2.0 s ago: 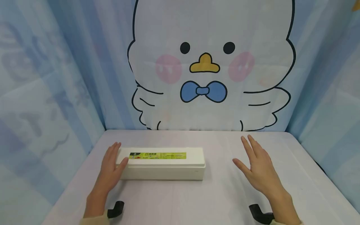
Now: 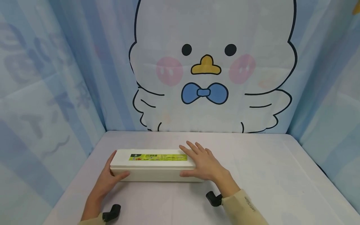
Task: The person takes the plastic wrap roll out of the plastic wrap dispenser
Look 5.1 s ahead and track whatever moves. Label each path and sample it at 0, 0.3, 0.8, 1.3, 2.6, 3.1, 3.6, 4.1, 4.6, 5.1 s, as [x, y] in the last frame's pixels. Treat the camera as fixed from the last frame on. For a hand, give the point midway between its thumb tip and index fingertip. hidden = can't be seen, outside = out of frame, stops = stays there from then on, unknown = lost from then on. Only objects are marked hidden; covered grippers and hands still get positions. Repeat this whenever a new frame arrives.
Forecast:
white dispenser lid with green label: [158, 158] [158, 158] [158, 159] [159, 157] [197, 144] [220, 149] [245, 154] [256, 152] [262, 158] [271, 162]
right hand: [181, 159] [180, 161] [180, 160] [182, 158] [224, 155] [248, 162] [273, 170] [281, 171] [287, 175] [296, 180]

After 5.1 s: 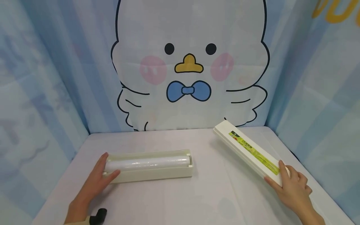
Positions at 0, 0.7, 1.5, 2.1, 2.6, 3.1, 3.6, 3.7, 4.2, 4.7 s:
white dispenser lid with green label: [251, 152] [260, 158] [262, 161] stops
right hand: [273, 167] [279, 172] [279, 176] [277, 178] [277, 179] [272, 168] [262, 157] [260, 156] [243, 151] [225, 150]

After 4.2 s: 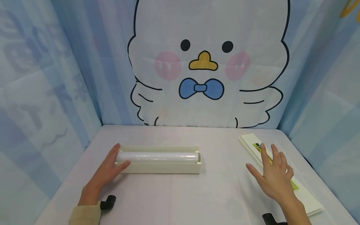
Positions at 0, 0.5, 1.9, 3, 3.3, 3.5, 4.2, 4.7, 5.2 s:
right hand: [254, 153] [236, 150] [205, 152] [189, 153] [186, 154] [185, 155] stops

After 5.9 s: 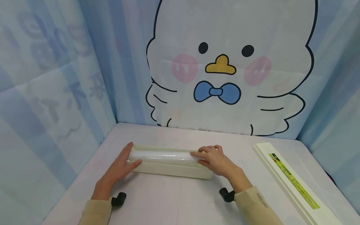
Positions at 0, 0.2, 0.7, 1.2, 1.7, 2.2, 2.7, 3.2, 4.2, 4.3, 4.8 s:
plastic wrap roll: [170, 157] [170, 157] [170, 155] [170, 155] [170, 155] [170, 155] [170, 157] [170, 157] [176, 155] [177, 154] [182, 150]
right hand: [196, 158] [196, 157] [196, 155] [193, 155] [190, 157] [190, 158] [190, 160] [189, 159] [196, 159] [197, 159] [204, 156]

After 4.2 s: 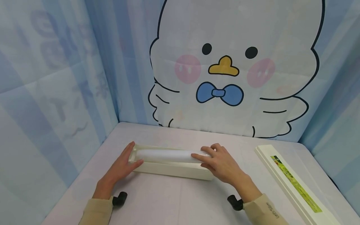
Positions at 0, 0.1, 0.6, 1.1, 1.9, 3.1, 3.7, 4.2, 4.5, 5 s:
plastic wrap roll: [178, 156] [179, 155] [185, 152] [196, 148] [206, 148] [222, 148] [229, 148] [238, 150] [245, 152] [250, 156]
right hand: [198, 160] [199, 160] [206, 157] [218, 159] [228, 160] [242, 162] [249, 165] [257, 167] [262, 168] [267, 171]

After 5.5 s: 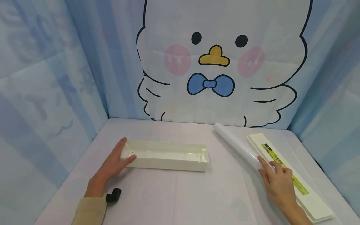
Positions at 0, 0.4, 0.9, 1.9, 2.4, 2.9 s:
plastic wrap roll: [242, 151] [242, 152] [241, 153] [240, 156] stops
right hand: [258, 163] [258, 164] [257, 166] [252, 173] stops

